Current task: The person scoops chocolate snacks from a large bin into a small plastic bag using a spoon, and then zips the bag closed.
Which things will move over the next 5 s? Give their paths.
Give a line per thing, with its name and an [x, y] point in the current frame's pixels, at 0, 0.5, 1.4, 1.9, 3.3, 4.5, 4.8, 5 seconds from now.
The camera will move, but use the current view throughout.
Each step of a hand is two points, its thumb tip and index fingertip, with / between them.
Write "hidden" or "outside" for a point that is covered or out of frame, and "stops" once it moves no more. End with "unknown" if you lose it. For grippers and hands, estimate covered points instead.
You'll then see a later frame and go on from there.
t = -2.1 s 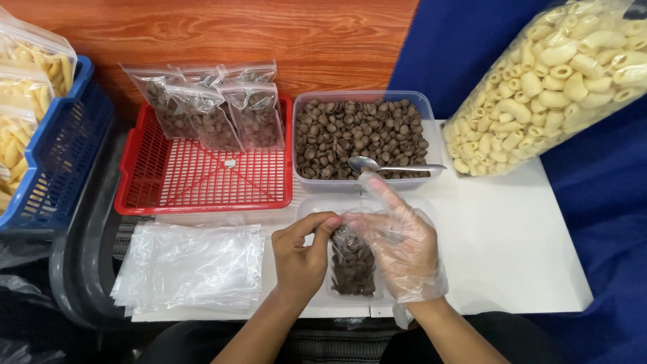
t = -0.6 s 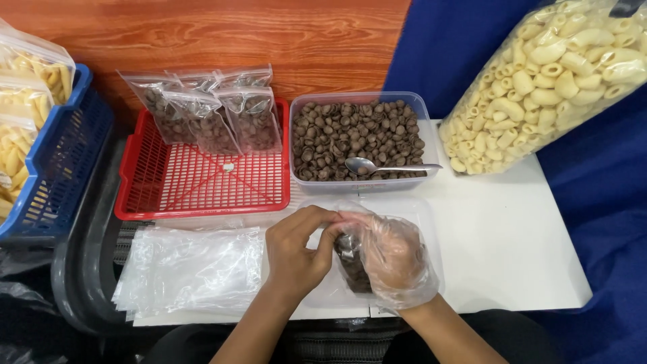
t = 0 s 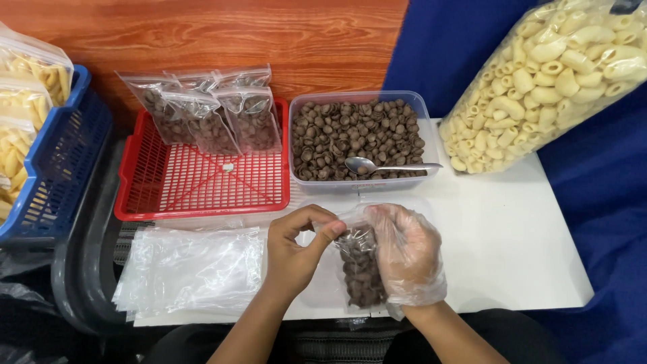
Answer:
filled zip bag of chocolate snacks: [360, 261] [348, 254] [342, 207] [264, 175] [165, 127] [165, 121] [164, 121] [167, 126]
left hand: [342, 222]/[342, 231] [343, 221]/[337, 208] [352, 225]/[345, 195] [288, 201]/[244, 162] [197, 156]/[120, 101] [226, 143]/[162, 110] [225, 144]/[159, 108] [224, 153]/[156, 115]
right hand: [374, 213]/[367, 212] [344, 222]/[355, 202] [346, 218]/[349, 187] [348, 241]/[344, 199] [337, 267]/[322, 226] [339, 272]/[321, 233] stops

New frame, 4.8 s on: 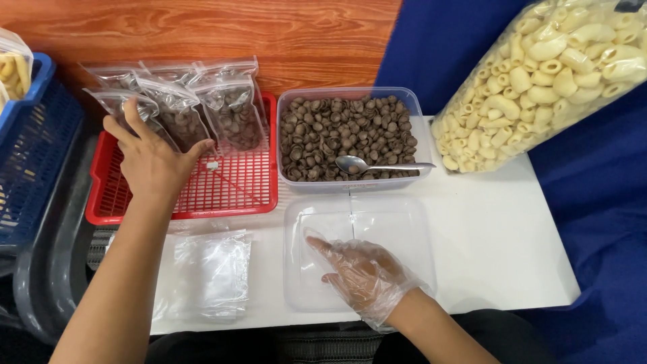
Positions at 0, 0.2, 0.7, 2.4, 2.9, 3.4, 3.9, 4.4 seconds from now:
clear small zip bag: hidden hidden hidden hidden hidden hidden [345, 223] [329, 217]
metal spoon: [373, 167] [373, 167] [373, 167] [370, 151] [379, 152] [384, 161] stops
left hand: [209, 142]/[136, 103] [208, 152]/[132, 111] [300, 189]/[272, 160] unknown
right hand: [329, 277]/[312, 239] [328, 275]/[312, 239] [365, 222]/[366, 183] [358, 167]/[355, 146] [392, 162]/[406, 155] [415, 214]/[436, 211] [401, 204]/[408, 206] [380, 208]/[377, 206]

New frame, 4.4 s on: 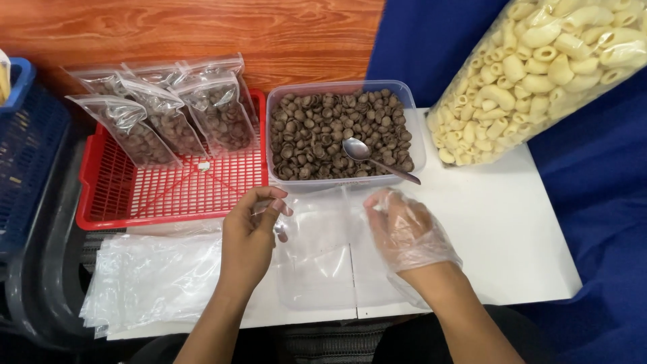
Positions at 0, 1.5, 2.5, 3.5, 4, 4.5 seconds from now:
clear small zip bag: [318, 222] [329, 252] [332, 250] [324, 243] [324, 243] [326, 238]
left hand: [277, 204]/[284, 199] [359, 293]/[336, 215] [356, 283]/[332, 214] [355, 268]/[318, 210] [356, 268]/[319, 209] [354, 261]/[318, 204]
right hand: [371, 211]/[369, 209] [335, 236]/[334, 207] [354, 250]/[337, 217] [372, 158]/[369, 151] [380, 155]/[364, 172] [389, 158]/[378, 169]

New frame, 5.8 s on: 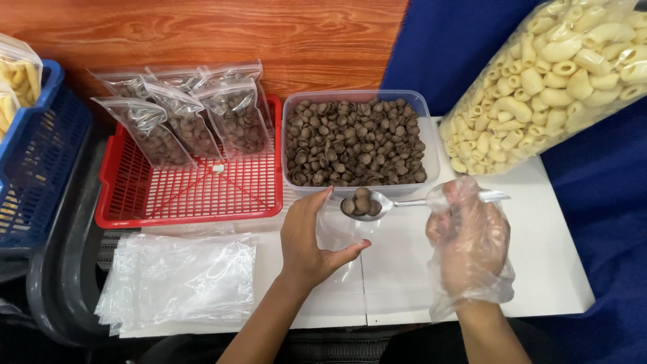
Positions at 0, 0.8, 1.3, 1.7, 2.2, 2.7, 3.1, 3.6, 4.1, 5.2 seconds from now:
clear small zip bag: [340, 233] [337, 232] [334, 243] [323, 238] [333, 231] [333, 231] [333, 229] [339, 229] [332, 249] [334, 230]
metal spoon: [396, 203] [388, 178] [378, 176] [369, 177] [385, 169] [378, 181] [388, 172] [401, 206] [357, 247] [406, 169]
left hand: [369, 241]/[330, 192] [364, 244]/[328, 198] [368, 265]/[325, 209] [359, 257]/[313, 205] [366, 249]/[319, 193] [365, 249]/[319, 190] [366, 245]/[321, 189] [374, 248]/[328, 188] [369, 286]/[329, 214] [359, 239]/[332, 202]
right hand: [458, 221]/[449, 197] [411, 170]/[396, 186] [398, 175]/[390, 174] [392, 175]/[379, 174] [407, 170]/[398, 170] [402, 174]/[394, 176] [427, 173]/[420, 172] [465, 192]/[456, 209] [392, 295]/[372, 280] [452, 178]/[430, 185]

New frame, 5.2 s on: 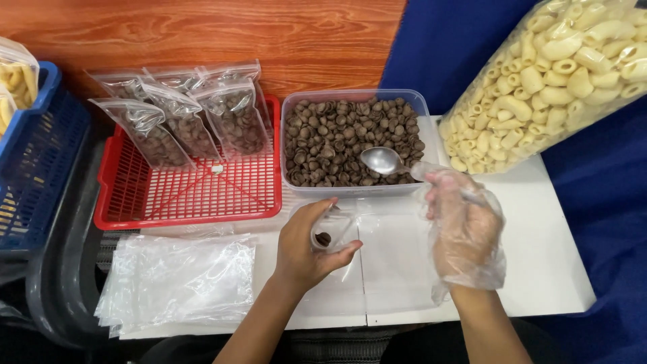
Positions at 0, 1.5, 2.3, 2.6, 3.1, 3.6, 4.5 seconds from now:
metal spoon: [404, 169] [378, 167] [346, 232] [414, 182] [416, 140] [413, 116] [373, 170]
left hand: [358, 239]/[330, 202] [356, 237]/[324, 196] [371, 256]/[334, 199] [364, 249]/[322, 196] [360, 248]/[323, 197] [366, 254]/[326, 201] [367, 254]/[327, 200]
right hand: [450, 177]/[429, 184] [410, 166]/[400, 166] [390, 246]/[388, 228] [483, 205]/[448, 207] [430, 150]/[433, 147] [433, 125]/[431, 127] [395, 156]/[381, 164]

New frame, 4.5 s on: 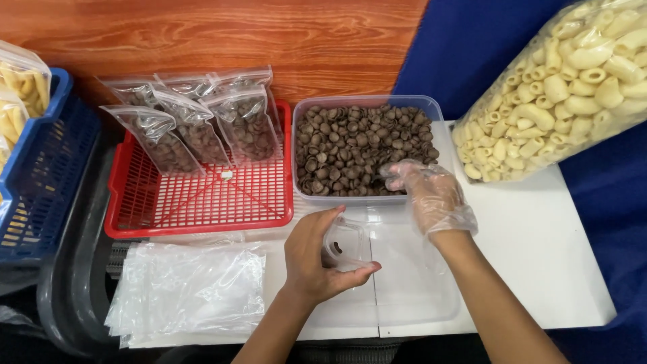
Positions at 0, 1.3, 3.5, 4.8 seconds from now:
metal spoon: [386, 178] [412, 191] [444, 166] [393, 169]
left hand: [381, 266]/[341, 210] [375, 245]/[333, 193] [376, 264]/[342, 218] [376, 264]/[344, 216]
right hand: [409, 164]/[394, 171] [468, 160]/[451, 184] [537, 193]/[494, 177] [427, 160]/[415, 163]

